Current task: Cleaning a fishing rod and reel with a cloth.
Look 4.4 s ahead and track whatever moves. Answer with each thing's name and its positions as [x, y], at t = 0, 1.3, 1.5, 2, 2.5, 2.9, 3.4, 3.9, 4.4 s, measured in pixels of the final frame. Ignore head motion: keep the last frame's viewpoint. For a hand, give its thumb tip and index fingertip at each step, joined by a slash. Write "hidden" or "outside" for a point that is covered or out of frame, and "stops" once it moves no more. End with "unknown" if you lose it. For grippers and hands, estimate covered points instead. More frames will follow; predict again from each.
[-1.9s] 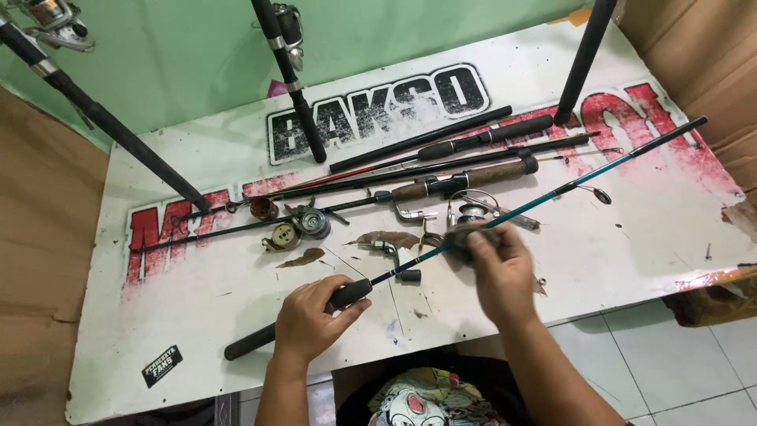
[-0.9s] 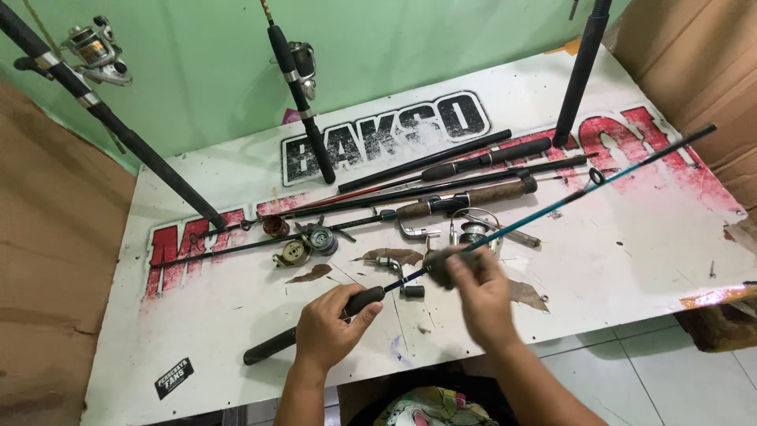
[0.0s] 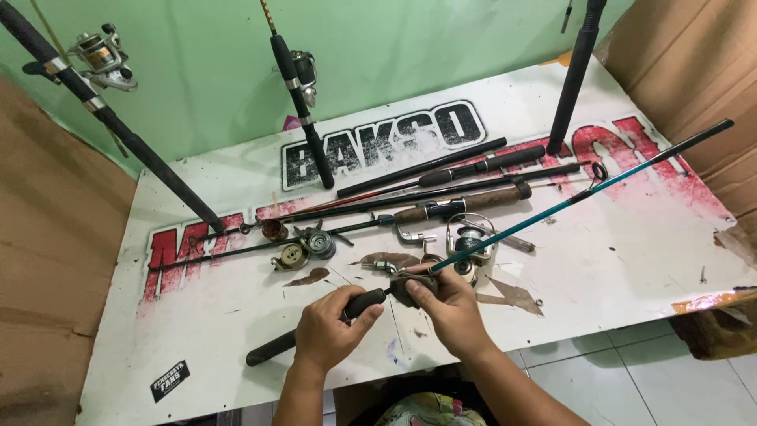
teal fishing rod with black handle: [447, 263] [436, 268] [430, 268] [430, 259] [432, 260] [433, 265] [453, 267] [417, 272] [392, 282]
dark gray-brown cloth: [412, 288] [518, 227] [517, 228] [467, 242] [479, 239] [515, 227] [413, 288] [492, 244] [490, 248]
left hand: [382, 305]/[365, 300] [366, 318]/[351, 307] [361, 319]/[347, 303] [361, 303]/[347, 300] [367, 308]/[350, 298] [368, 309]/[351, 290] [383, 305]/[372, 296] [356, 311]/[340, 300] [336, 309]/[317, 318]
right hand: [412, 289]/[408, 273] [534, 225]/[535, 210] [535, 226]/[535, 214] [485, 238]/[480, 231] [493, 236]/[493, 224] [533, 222]/[534, 216] [416, 289]/[416, 276] [501, 241]/[502, 236] [496, 244]/[503, 239]

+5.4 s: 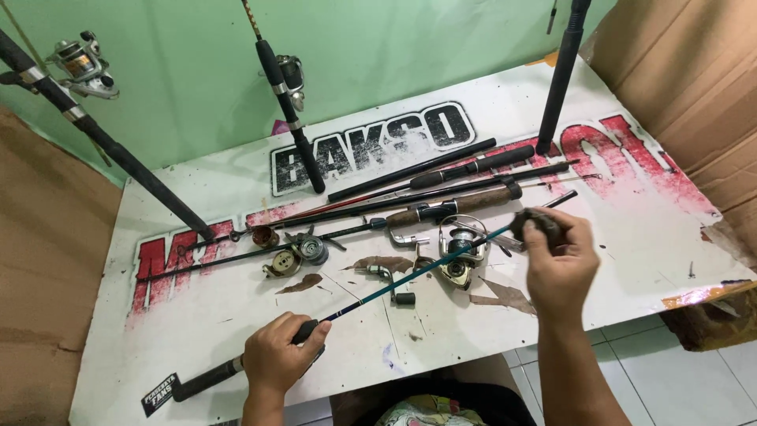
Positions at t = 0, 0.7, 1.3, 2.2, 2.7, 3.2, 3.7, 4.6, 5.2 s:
teal fishing rod with black handle: [383, 291] [391, 287] [409, 276] [460, 246] [322, 216] [212, 285] [205, 301] [192, 324] [198, 332]
dark gray-brown cloth: [536, 226] [544, 225] [430, 278] [431, 273] [402, 295] [386, 319] [367, 314] [364, 319] [359, 316]
left hand: [325, 321]/[309, 330] [334, 321]/[321, 324] [352, 316]/[333, 323] [381, 313]/[372, 302] [338, 288]/[335, 256] [245, 289]/[271, 292] [239, 302]/[264, 305] [231, 315]/[262, 321] [263, 323]/[278, 313]
right hand: [530, 226]/[541, 214] [560, 222]/[565, 213] [441, 279]/[441, 267] [437, 278]/[431, 255] [393, 308]/[401, 291] [387, 331]/[378, 316] [374, 329]/[367, 322] [370, 339]/[366, 326] [371, 341]/[366, 323]

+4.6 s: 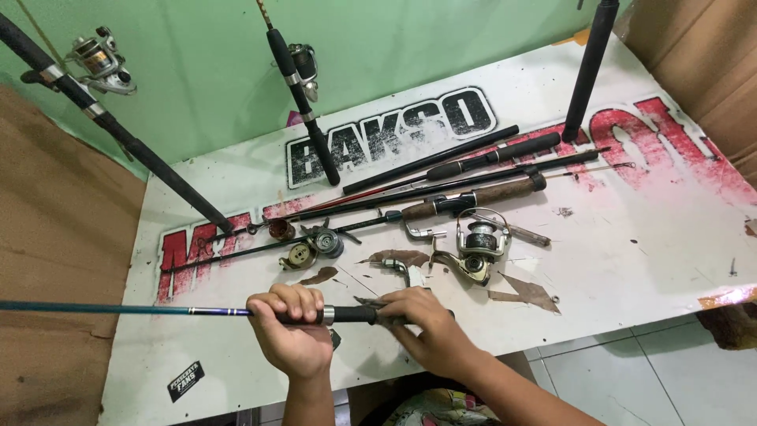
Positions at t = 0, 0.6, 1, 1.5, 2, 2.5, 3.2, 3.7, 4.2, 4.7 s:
left hand: [250, 303]/[280, 309] [280, 312]/[295, 303] [280, 302]/[295, 296] [281, 296]/[292, 290] [288, 295]/[288, 290] [291, 296]/[291, 291] [303, 289]/[296, 283] [310, 291]/[295, 287] stops

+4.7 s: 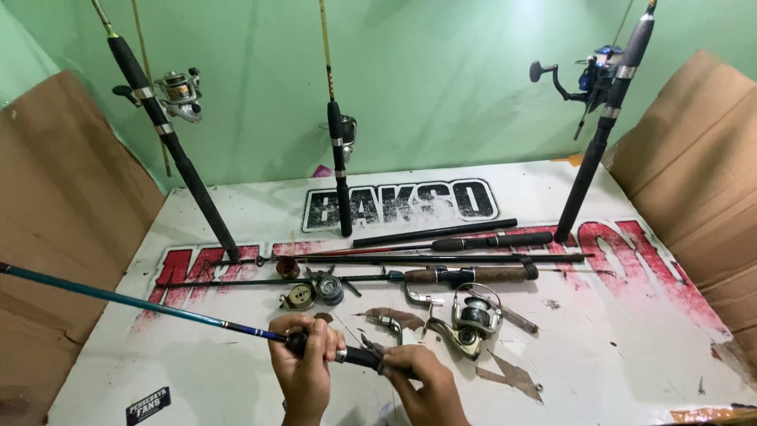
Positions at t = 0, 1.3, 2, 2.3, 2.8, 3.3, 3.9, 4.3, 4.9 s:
teal fishing rod with black handle: [232, 325] [237, 317] [245, 317] [248, 317] [246, 320] [247, 320] [249, 323] stops
dark gray-brown cloth: [376, 350] [386, 348] [359, 336] [359, 331] [390, 346] [393, 356] [397, 351] [391, 354] [385, 354]
left hand: [322, 328]/[309, 320] [326, 325]/[310, 315] [343, 330]/[325, 314] [345, 330]/[327, 315] [338, 327]/[327, 320] [330, 324]/[327, 312] [321, 317]/[331, 305] [325, 314]/[329, 305] [320, 313]/[323, 304]
right hand: [384, 375]/[388, 364] [395, 359]/[394, 350] [363, 363]/[364, 349] [358, 363]/[359, 354] [394, 367]/[392, 354] [398, 371]/[395, 365] [396, 371]/[397, 359] [395, 378]/[392, 360] [399, 379]/[385, 354]

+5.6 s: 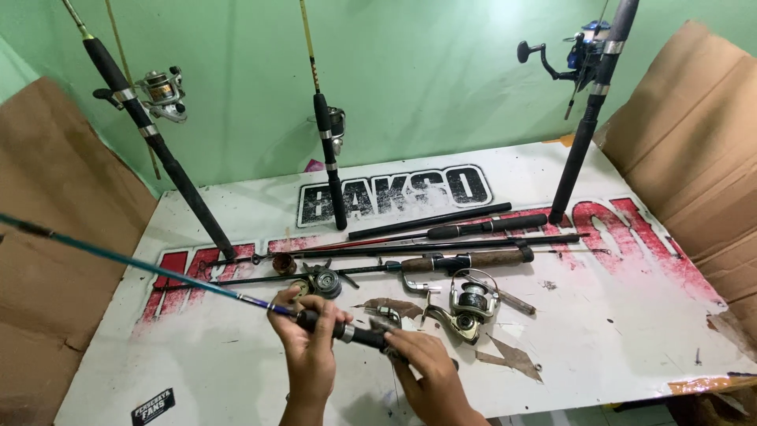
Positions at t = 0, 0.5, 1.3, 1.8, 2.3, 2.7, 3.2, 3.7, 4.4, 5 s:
teal fishing rod with black handle: [246, 298] [238, 312] [236, 311] [241, 306] [251, 302] [252, 305] [245, 308] [246, 312] [245, 312] [250, 320]
dark gray-brown cloth: [384, 334] [383, 340] [389, 343] [384, 343] [390, 337] [391, 335] [404, 342] [406, 337] [398, 334] [369, 323]
left hand: [328, 310]/[299, 288] [335, 319]/[300, 319] [332, 318]/[298, 319] [333, 318]/[302, 313] [342, 330]/[318, 302] [345, 330]/[318, 307] [344, 324]/[323, 304] [340, 327]/[327, 308] [340, 323]/[327, 307] [347, 327]/[344, 310]
right hand: [392, 358]/[385, 339] [406, 362]/[386, 339] [398, 358]/[391, 344] [390, 363]/[386, 349] [393, 355]/[391, 347] [396, 355]/[395, 350] [400, 352]/[397, 338] [400, 349]/[399, 336] [393, 350]/[393, 344] [365, 352]/[364, 339]

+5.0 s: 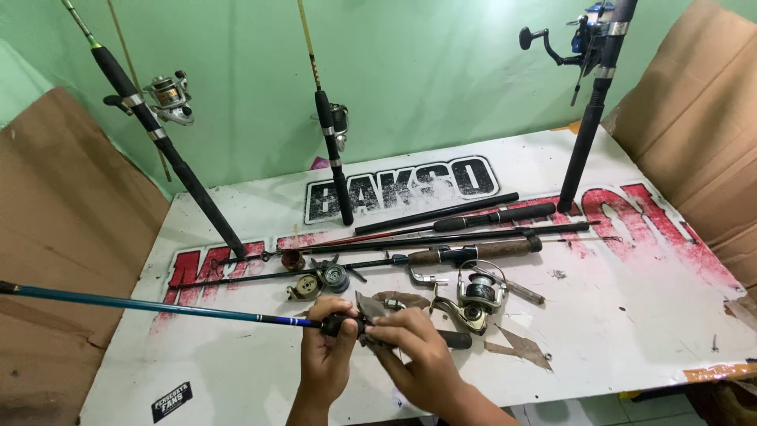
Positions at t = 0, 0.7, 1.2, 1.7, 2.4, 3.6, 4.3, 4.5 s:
teal fishing rod with black handle: [258, 317] [262, 317] [266, 323] [264, 314] [260, 323] [348, 225] [273, 249] [279, 243]
dark gray-brown cloth: [371, 317] [368, 322] [418, 338] [391, 328] [392, 330] [524, 312] stops
left hand: [353, 323]/[349, 306] [351, 334]/[348, 299] [345, 350]/[346, 314] [347, 334]/[343, 312] [359, 340]/[336, 308] [415, 296]/[411, 265] [332, 307]/[347, 276] [338, 303]/[347, 275]
right hand: [371, 347]/[369, 334] [374, 337]/[370, 328] [418, 342]/[412, 327] [401, 352]/[393, 333] [396, 361]/[396, 334] [402, 330]/[411, 310] [457, 316]/[487, 288] [468, 312]/[490, 286]

